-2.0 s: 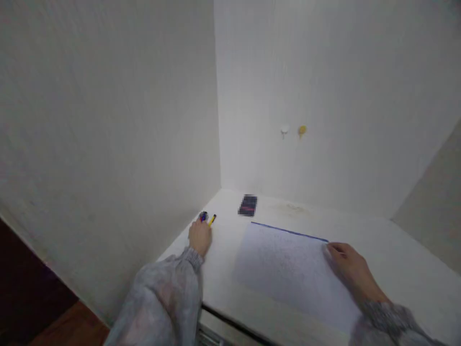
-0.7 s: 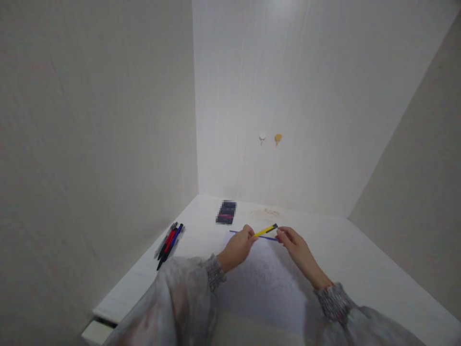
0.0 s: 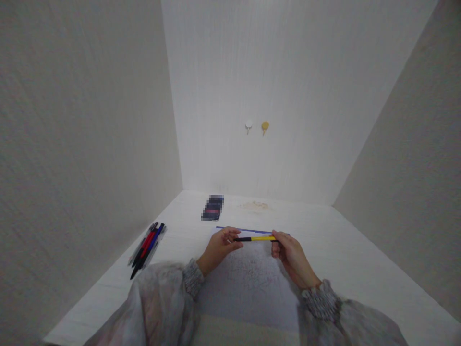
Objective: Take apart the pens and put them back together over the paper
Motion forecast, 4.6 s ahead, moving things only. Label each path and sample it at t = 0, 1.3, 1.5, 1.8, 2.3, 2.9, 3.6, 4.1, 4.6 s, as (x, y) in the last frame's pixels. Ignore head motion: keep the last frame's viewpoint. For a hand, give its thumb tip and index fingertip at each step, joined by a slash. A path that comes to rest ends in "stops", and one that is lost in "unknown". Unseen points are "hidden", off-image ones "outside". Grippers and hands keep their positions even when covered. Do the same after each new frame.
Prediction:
yellow pen barrel: (264, 238) (253, 248) (252, 248) (252, 248) (253, 249) (253, 248) (266, 253) (273, 254) (275, 265)
black pen grip section: (242, 239) (240, 248) (240, 248) (240, 247) (239, 247) (238, 245) (236, 245) (236, 251) (239, 251)
thin ink refill: hidden hidden hidden hidden hidden hidden (247, 249) (247, 259) (247, 261)
left hand: (243, 245)/(240, 235) (240, 248)/(241, 255) (239, 246)/(240, 253) (239, 247)/(239, 255) (238, 247)/(240, 251) (238, 244)/(239, 248) (235, 245)/(237, 244) (235, 249)/(239, 249) (239, 251)/(244, 248)
right hand: (276, 231)/(272, 238) (269, 237)/(268, 250) (266, 248)/(269, 249) (268, 240)/(268, 254) (265, 246)/(268, 250) (264, 242)/(264, 242) (277, 252)/(277, 252) (283, 253)/(285, 256) (282, 265)/(278, 257)

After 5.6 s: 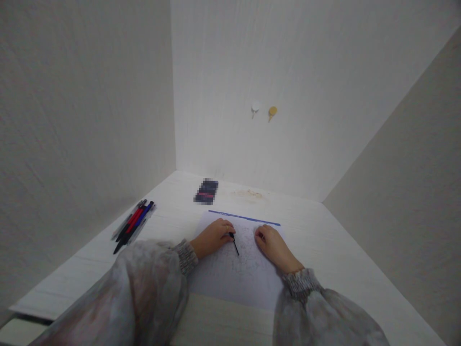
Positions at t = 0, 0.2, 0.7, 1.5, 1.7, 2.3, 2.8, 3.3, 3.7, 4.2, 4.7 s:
yellow pen barrel: hidden hidden (270, 239) (270, 239) (270, 239) (270, 239) (270, 239) (270, 239) (270, 239) (277, 245) (280, 248)
black pen grip section: (232, 235) (232, 236) (232, 237) (231, 234) (230, 236) (231, 238) (230, 235) (227, 236) (222, 242) hidden hidden
thin ink refill: (236, 248) (236, 248) (235, 243) (248, 257) (249, 249) stops
left hand: (233, 240)/(238, 234) (233, 240)/(237, 233) (233, 241)/(238, 238) (232, 240)/(236, 236) (231, 242)/(237, 235) (233, 238)/(233, 237) (231, 234)/(233, 236) (229, 237)/(230, 241) (226, 249)/(229, 248) (243, 249)/(237, 235) (234, 239)/(235, 238)
right hand: (259, 236)/(256, 238) (258, 240)/(257, 243) (238, 245)/(237, 246) (254, 261)/(252, 263) (254, 252)/(253, 254) (249, 238)/(251, 242) (260, 231)/(260, 237) (269, 228)/(268, 234) (277, 231)/(276, 235) (274, 240)/(275, 242) (279, 245)/(279, 245)

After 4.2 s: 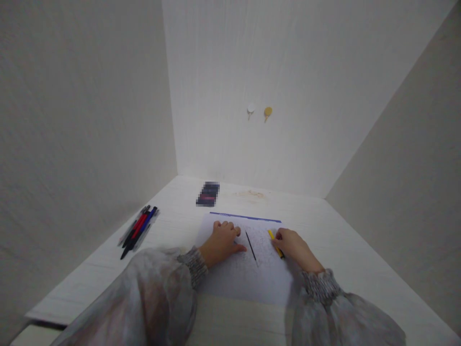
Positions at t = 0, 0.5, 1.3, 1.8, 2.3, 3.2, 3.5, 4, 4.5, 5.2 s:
yellow pen barrel: (276, 244) (280, 247) (282, 246) hidden hidden (284, 247) stops
left hand: (246, 250)/(239, 237) (236, 240)/(237, 240) (236, 242)/(239, 234) (236, 240)/(235, 230) (227, 237)/(228, 230) (219, 235)/(218, 228) (220, 224)/(218, 223) (210, 214)/(207, 218) (213, 219)/(211, 221) (243, 240)/(230, 239)
right hand: (276, 240)/(277, 241) (281, 244)/(281, 244) (251, 248)/(254, 249) (263, 237)/(264, 241) (264, 241)/(265, 243) (276, 238)/(278, 241) (279, 229)/(281, 235) (287, 224)/(284, 232) (283, 227)/(282, 236) (252, 247)/(257, 248)

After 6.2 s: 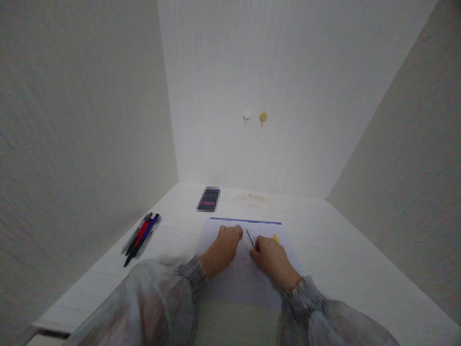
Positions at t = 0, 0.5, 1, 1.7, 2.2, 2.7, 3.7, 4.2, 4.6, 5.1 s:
black pen grip section: (218, 247) (218, 247) hidden hidden hidden (219, 245) (231, 219) (231, 219) (229, 216) (228, 216)
thin ink refill: (252, 242) (246, 239) (240, 242) (241, 241) (243, 240) (259, 225) (243, 238) stops
small metal spring: hidden hidden (233, 226) (233, 227) (247, 219) (260, 212) hidden hidden (239, 226) hidden
left hand: (239, 236)/(243, 237) (229, 218)/(230, 222) (231, 219)/(232, 224) (235, 223)/(233, 225) (242, 231)/(244, 232) (228, 232)/(217, 234) (231, 216)/(233, 218) (231, 215)/(233, 218) (229, 213)/(230, 217) (229, 213)/(229, 217)
right hand: (256, 249)/(257, 250) (247, 248)/(247, 246) (245, 252)/(239, 250) (245, 251)/(240, 251) (244, 247)/(245, 248) (259, 230)/(258, 233) (246, 245)/(247, 250) stops

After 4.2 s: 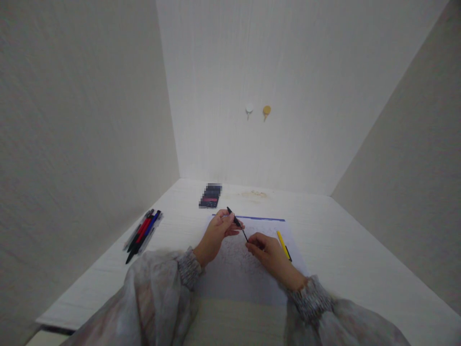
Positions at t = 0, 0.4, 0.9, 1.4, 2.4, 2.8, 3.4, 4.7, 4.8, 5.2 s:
yellow pen barrel: (285, 246) (285, 246) (285, 246) (285, 246) (285, 246) (285, 246) (285, 246) (285, 246) (285, 246) (275, 241)
black pen grip section: (234, 217) (231, 215) (231, 215) (231, 214) (232, 217) (239, 223) (241, 243) (237, 237) (237, 239) (234, 234)
thin ink refill: (246, 236) (246, 234) (245, 236) (247, 234) (250, 228) (252, 232) (254, 242) (245, 231) (245, 234) (242, 227)
left hand: (234, 214)/(236, 216) (231, 212)/(232, 215) (232, 211)/(232, 216) (232, 212)/(231, 215) (232, 213)/(233, 217) (241, 221)/(240, 223) (249, 250)/(254, 244) (250, 240)/(248, 245) (252, 242)/(249, 246) (246, 236)/(244, 242)
right hand: (249, 244)/(248, 248) (249, 244)/(248, 247) (249, 245)/(247, 248) (252, 241)/(250, 243) (260, 233)/(257, 236) (256, 234)/(251, 239) (255, 243)/(251, 244) (260, 244)/(257, 245) (256, 246)/(253, 247) (271, 231)/(273, 232)

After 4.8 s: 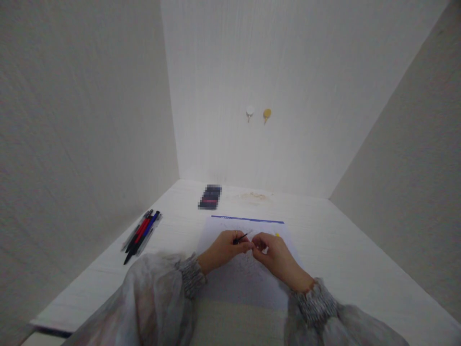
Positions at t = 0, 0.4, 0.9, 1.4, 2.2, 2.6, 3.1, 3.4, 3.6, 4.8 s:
yellow pen barrel: (278, 235) (273, 236) (267, 237) (258, 241) (256, 242) (261, 234) (264, 234) (258, 236) (252, 238) (254, 239)
black pen grip section: (237, 240) (234, 236) (231, 234) (232, 233) (232, 232) (234, 232) (233, 230) (236, 233) (237, 237) (237, 237)
thin ink refill: (245, 235) (242, 229) (237, 226) (240, 226) (240, 225) (243, 227) (242, 228) (243, 234) hidden hidden
left hand: (252, 244)/(248, 248) (246, 238)/(243, 244) (244, 233)/(243, 237) (245, 233)/(245, 236) (246, 237)/(245, 235) (244, 233)/(242, 226) (238, 230)/(237, 232) (241, 236)/(239, 235) (239, 240)/(244, 229) (239, 241)/(244, 228)
right hand: (256, 248)/(252, 249) (270, 234)/(272, 234) (267, 238)/(268, 241) (258, 242)/(257, 245) (256, 242)/(253, 243) (261, 234)/(257, 235) (263, 233)/(259, 232) (260, 237)/(257, 235) (256, 240)/(252, 238) (264, 234)/(259, 234)

